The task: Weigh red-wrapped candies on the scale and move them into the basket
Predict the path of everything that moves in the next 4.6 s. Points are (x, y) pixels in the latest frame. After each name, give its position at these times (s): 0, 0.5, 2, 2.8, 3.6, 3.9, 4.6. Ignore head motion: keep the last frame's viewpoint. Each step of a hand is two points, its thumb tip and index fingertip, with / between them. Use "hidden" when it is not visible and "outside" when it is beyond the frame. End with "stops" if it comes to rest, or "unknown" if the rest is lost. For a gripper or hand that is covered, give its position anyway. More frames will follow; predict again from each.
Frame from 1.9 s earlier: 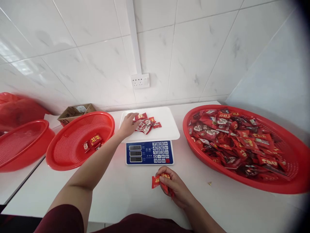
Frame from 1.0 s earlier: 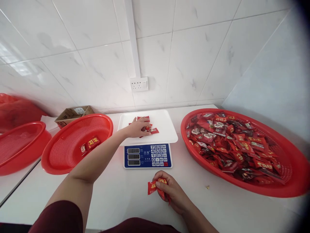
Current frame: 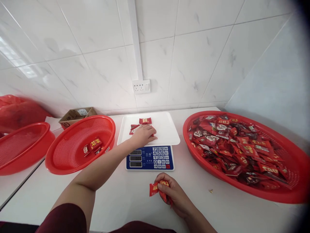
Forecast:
red plastic basket: (22, 148) (22, 148) (22, 148) (22, 148) (22, 148) (22, 148) (35, 150)
small red candy with yellow lettering: (154, 188) (154, 189) (154, 189) (156, 183) (152, 174) (150, 171) (161, 167)
small red candy with yellow lettering: (164, 184) (164, 184) (163, 183) (167, 180) (161, 170) (162, 166) (167, 173)
left hand: (157, 137)/(156, 135) (141, 116)/(142, 114) (152, 139)/(154, 127) (153, 168)/(157, 155) (150, 163)/(164, 169) (150, 173)/(154, 181) (78, 147)/(69, 143)
right hand: (157, 182)/(157, 183) (157, 183)/(157, 183) (156, 183)/(157, 183) (159, 178)/(160, 179) (153, 167)/(152, 167) (152, 162)/(153, 161) (159, 157)/(161, 159)

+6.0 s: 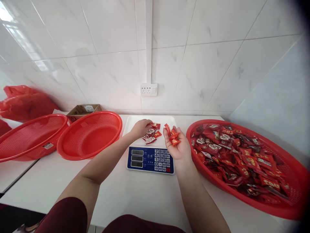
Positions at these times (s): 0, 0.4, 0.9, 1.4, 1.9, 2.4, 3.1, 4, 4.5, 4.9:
small dark red candy: (150, 126) (108, 121) (88, 150) stops
red and white candy packet: (150, 139) (150, 139) (150, 139) (140, 131) (109, 137) stops
dark red candy with white emblem: hidden hidden hidden hidden (152, 129) (155, 126) (115, 124) (87, 142) stops
small orange-red candy: (157, 134) (157, 134) (157, 134) (157, 134) (157, 134) (157, 134) (158, 135) (138, 128) (106, 143) (106, 143)
red candy with gold square label: (155, 126) (155, 126) (155, 126) (155, 126) (155, 126) (155, 126) (155, 126) (154, 125) (155, 128) (158, 131)
left hand: (150, 125)/(152, 124) (111, 122)/(111, 121) (143, 137)/(149, 135) (131, 130)/(137, 126) (138, 134)/(138, 129) (122, 124)/(125, 118) (112, 126)/(114, 123) (133, 132)/(137, 128) (143, 137)/(145, 129) (151, 135)/(155, 135)
right hand: (177, 128)/(176, 127) (175, 126)/(177, 127) (154, 142)/(150, 140) (150, 130)/(148, 130) (149, 134)/(150, 133) (158, 127)/(158, 129) (160, 135)/(158, 133) (158, 127)/(156, 125) (155, 130)/(156, 130) (159, 133)/(159, 134)

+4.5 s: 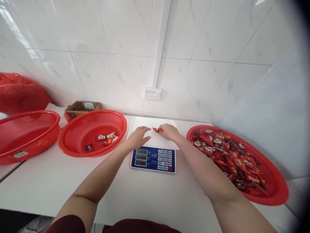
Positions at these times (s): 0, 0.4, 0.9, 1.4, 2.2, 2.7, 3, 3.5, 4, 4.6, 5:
large red candy pouch: hidden hidden hidden hidden hidden hidden hidden (210, 135) (169, 142) (160, 137) (161, 142)
small red candy with yellow lettering: hidden hidden (169, 138) (161, 130) (148, 126) stops
small red candy with yellow lettering: hidden hidden (174, 135) (164, 135) (163, 134) (166, 133) stops
small red candy with yellow lettering: hidden hidden hidden hidden (169, 125) (204, 147) hidden hidden hidden hidden hidden
red candy with gold square label: (158, 130) (160, 133) (133, 132) (107, 130) stops
left hand: (150, 137)/(152, 129) (156, 136)/(159, 136) (116, 123)/(117, 117) (157, 129)/(165, 131) (159, 134)/(159, 127) (172, 157)/(174, 155) (176, 163)/(180, 162) (166, 154)/(169, 153) (164, 145)/(166, 137) (155, 137)/(156, 130) (151, 133)/(153, 133)
right hand: (160, 131)/(159, 132) (164, 134)/(163, 135) (169, 134)/(166, 130) (164, 126)/(162, 123) (165, 123)/(164, 119) (198, 146)/(196, 146) (208, 141)/(210, 140) (214, 133)/(210, 132) (170, 141)/(167, 138) (178, 133)/(170, 127) (169, 135)/(166, 135)

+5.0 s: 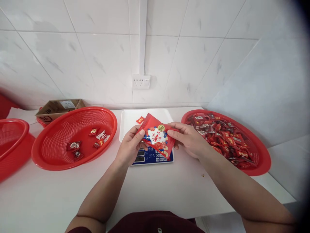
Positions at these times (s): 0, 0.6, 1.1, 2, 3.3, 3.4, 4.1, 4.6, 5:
large red candy pouch: (157, 136) (161, 137) (158, 135) (147, 124) stops
dark red candy with long white label: hidden hidden hidden hidden (207, 119) (206, 116) (162, 143) (155, 145) (156, 145)
small red candy with yellow lettering: hidden hidden hidden hidden hidden hidden (183, 164) (185, 160) (176, 143)
left hand: (145, 130)/(147, 129) (145, 138)/(147, 136) (144, 140)/(152, 140) (129, 126)/(130, 117) (157, 140)/(155, 131) (158, 141)/(157, 134) (159, 147)/(163, 147) (156, 151)/(160, 148) (155, 157)/(157, 138)
right hand: (166, 130)/(161, 128) (172, 137)/(164, 131) (168, 143)/(163, 149) (162, 124)/(162, 122) (203, 122)/(201, 120) (201, 121)/(199, 116) (163, 154)/(150, 134) (165, 145)/(155, 127) (171, 142)/(162, 146)

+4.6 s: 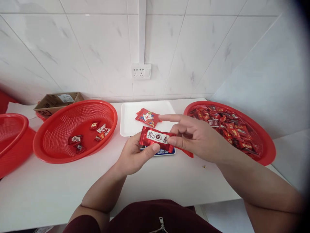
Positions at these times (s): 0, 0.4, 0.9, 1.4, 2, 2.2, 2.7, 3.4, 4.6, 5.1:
red plastic basket with sticker: (13, 141) (13, 141) (13, 141) (13, 141) (13, 141) (13, 141) (13, 141) (13, 141) (13, 141) (28, 153)
large red candy pouch: (147, 118) (147, 118) (147, 118) (147, 118) (147, 118) (147, 118) (147, 118) (150, 118) (114, 98) (47, 142)
dark red candy with long white label: (157, 138) (159, 138) (135, 121) (141, 127) (145, 126) (145, 126) stops
small red candy with yellow lettering: (188, 153) (178, 135) (171, 123) (159, 126) stops
left hand: (158, 144)/(161, 141) (157, 150)/(158, 130) (138, 123)/(141, 121) (141, 127)/(141, 121) (137, 131)/(145, 133) (134, 128)/(143, 129) (124, 117)/(126, 114) (155, 115)/(155, 111) (132, 108)/(124, 96) (75, 131)/(69, 132)
right hand: (168, 137)/(156, 118) (174, 134)/(164, 138) (176, 120)/(174, 111) (164, 124)/(162, 116) (166, 134)/(160, 129) (175, 139)/(171, 134) (165, 171)/(160, 169) (161, 169)/(157, 169) stops

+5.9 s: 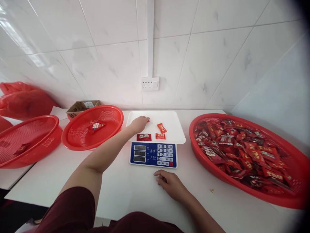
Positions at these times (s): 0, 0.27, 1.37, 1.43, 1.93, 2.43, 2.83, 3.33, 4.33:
dark red candy with long white label: (144, 137) (144, 137) (112, 119) (110, 121) (90, 135) stops
small red candy with yellow lettering: (162, 128) (162, 128) (159, 133) (159, 132) (106, 120) stops
dark red candy packets with white print: hidden hidden hidden hidden hidden hidden (217, 146) (207, 128) (150, 129)
left hand: (146, 122)/(150, 120) (146, 129)/(152, 127) (116, 123)/(116, 116) (113, 125)/(110, 118) (108, 140)/(105, 139) (125, 139)/(122, 122) (163, 146)/(163, 131) (169, 151)/(171, 137) (150, 132)/(150, 124)
right hand: (158, 178)/(154, 176) (158, 178)/(153, 176) (157, 136)/(155, 133) (156, 136)/(154, 134) (113, 123)/(112, 111) (214, 156)/(209, 137) (223, 152)/(212, 141) (208, 138)/(202, 133) (153, 124)/(152, 106)

